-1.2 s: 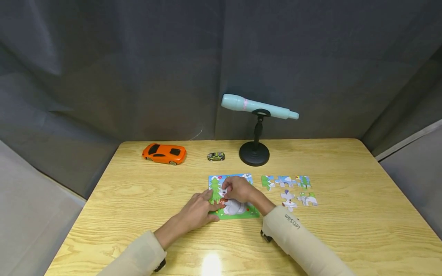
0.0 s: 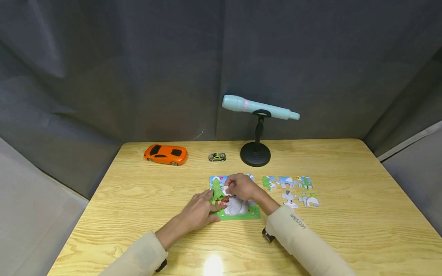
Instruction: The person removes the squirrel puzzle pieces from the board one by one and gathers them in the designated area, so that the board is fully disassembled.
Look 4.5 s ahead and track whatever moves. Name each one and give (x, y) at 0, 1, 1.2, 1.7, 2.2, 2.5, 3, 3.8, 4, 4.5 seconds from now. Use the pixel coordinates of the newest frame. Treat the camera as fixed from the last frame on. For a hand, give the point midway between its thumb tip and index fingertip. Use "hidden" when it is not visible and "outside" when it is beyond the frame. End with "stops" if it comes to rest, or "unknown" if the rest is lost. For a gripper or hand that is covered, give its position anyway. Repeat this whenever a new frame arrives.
puzzle piece with tree and squirrel cheek: (220, 195) (270, 196) (272, 198) (272, 199) (272, 200) hidden hidden hidden hidden hidden
left hand: (228, 211) (229, 211) (229, 211) (229, 211) (229, 211) (231, 210) (239, 213) stops
right hand: (233, 188) (277, 190) (279, 192) (279, 194) (276, 192) (266, 196) (254, 199) (254, 203) (254, 202) (255, 196)

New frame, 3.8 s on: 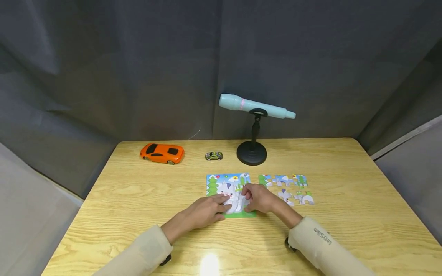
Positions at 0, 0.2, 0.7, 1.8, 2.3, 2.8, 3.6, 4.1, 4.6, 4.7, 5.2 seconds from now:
corner puzzle piece with tail base and grass: (245, 208) (245, 208) (245, 206) (285, 209) (309, 217) (316, 220) stops
right hand: (250, 201) (250, 200) (251, 194) (289, 196) (309, 203) (315, 207) (298, 195) (264, 190) (241, 197) (239, 199) (238, 203)

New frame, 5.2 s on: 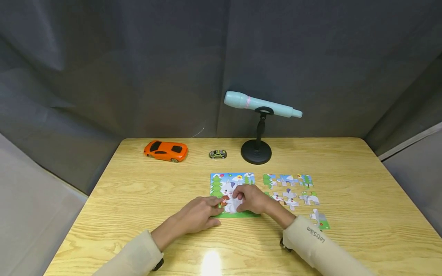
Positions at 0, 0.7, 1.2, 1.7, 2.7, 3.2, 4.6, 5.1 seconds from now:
puzzle piece with white squirrel belly: (235, 206) (236, 207) (239, 206) (261, 205) (299, 222) stops
right hand: (242, 203) (243, 201) (248, 198) (269, 197) (303, 211) (303, 209) (232, 199) (229, 200)

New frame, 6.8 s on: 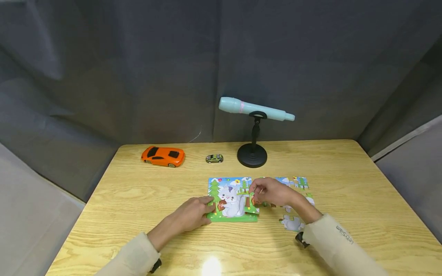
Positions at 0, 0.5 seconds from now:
corner puzzle piece with acorn and grass: (252, 204) (271, 215)
right hand: (258, 193) (278, 204)

